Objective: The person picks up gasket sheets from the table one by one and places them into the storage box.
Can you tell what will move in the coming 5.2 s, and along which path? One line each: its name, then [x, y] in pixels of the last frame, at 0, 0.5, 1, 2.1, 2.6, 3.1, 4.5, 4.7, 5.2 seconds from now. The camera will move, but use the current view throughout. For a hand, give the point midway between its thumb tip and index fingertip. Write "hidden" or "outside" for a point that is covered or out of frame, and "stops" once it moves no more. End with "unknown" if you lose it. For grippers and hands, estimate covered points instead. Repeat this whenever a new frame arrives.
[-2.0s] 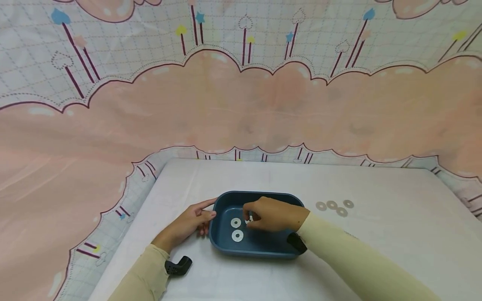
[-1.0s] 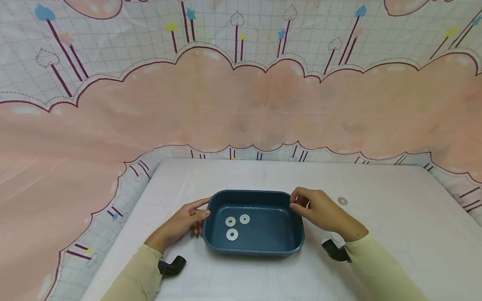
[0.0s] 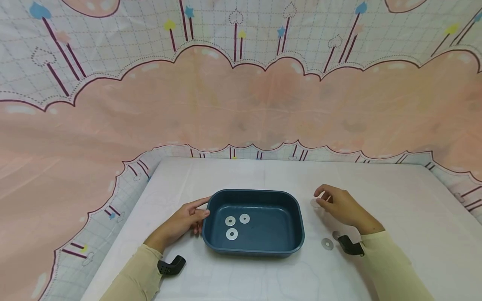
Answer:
silver metal washer: [315, 203] [315, 203] [316, 203] [317, 206] [318, 208] [318, 209] [276, 217] [265, 219] [250, 224]
right hand: [310, 199] [311, 204] [310, 206] [312, 209] [313, 210] [311, 211] [271, 218] [259, 221] [243, 224]

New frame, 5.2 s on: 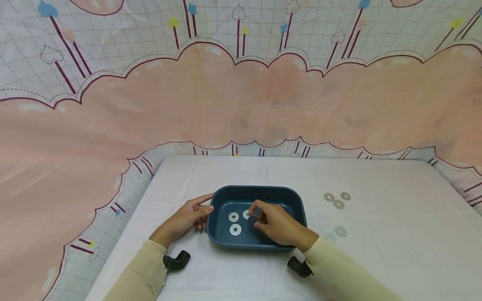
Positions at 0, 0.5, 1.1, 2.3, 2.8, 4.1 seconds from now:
right hand: [247, 220] [243, 224] [241, 224] [278, 206] [302, 195] [334, 204]

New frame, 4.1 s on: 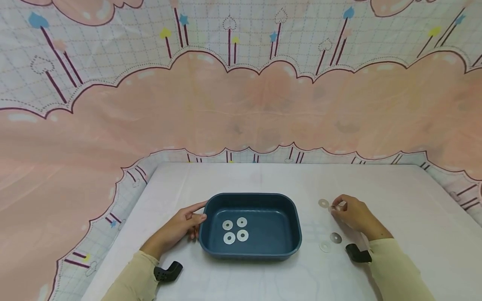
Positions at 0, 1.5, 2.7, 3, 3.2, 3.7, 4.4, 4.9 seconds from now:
silver metal washer: [334, 209] [332, 209] [311, 204] [297, 207] [287, 208] [270, 214] [257, 226] [257, 228]
right hand: [328, 209] [327, 209] [304, 204] [291, 207] [281, 208] [263, 214] [250, 224] [251, 228]

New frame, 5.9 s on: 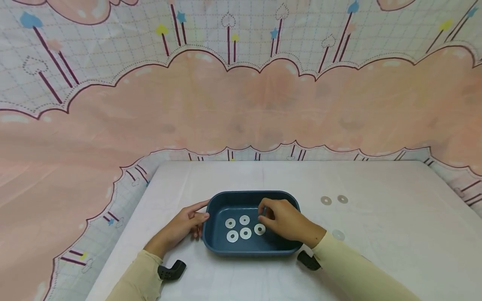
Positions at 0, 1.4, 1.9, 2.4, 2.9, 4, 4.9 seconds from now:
silver metal washer: [326, 201] [326, 201] [326, 201] [325, 202] [325, 205] [323, 206] [303, 202]
right hand: [254, 217] [316, 199] [321, 201] [321, 203] [322, 206] [317, 207] [298, 203]

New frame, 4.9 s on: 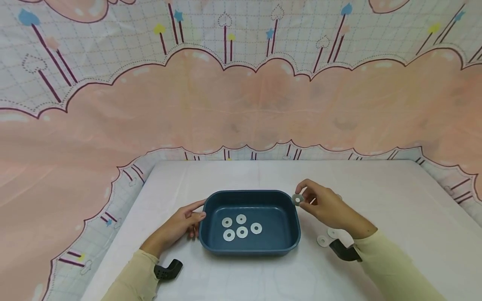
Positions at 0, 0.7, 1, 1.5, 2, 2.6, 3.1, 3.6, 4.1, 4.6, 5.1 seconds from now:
silver metal washer: [297, 200] [258, 224] [255, 232] [255, 238] [255, 242] stops
right hand: [293, 201] [254, 224] [249, 230] [251, 237] [250, 238] [279, 210] [311, 198] [327, 197] [331, 198] stops

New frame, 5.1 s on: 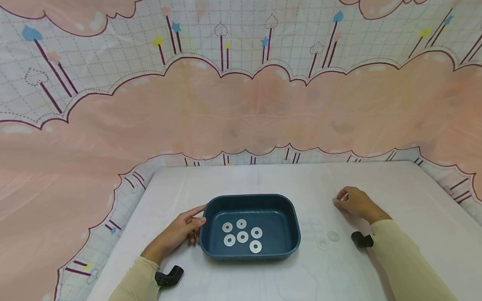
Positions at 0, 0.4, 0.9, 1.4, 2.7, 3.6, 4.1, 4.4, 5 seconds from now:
silver metal washer: [336, 200] [336, 202] [334, 205] [318, 200] [275, 203] [259, 217] [259, 221] stops
right hand: [332, 202] [331, 204] [326, 205] [311, 199] [268, 203] [252, 217] [253, 220] [252, 217] [273, 211]

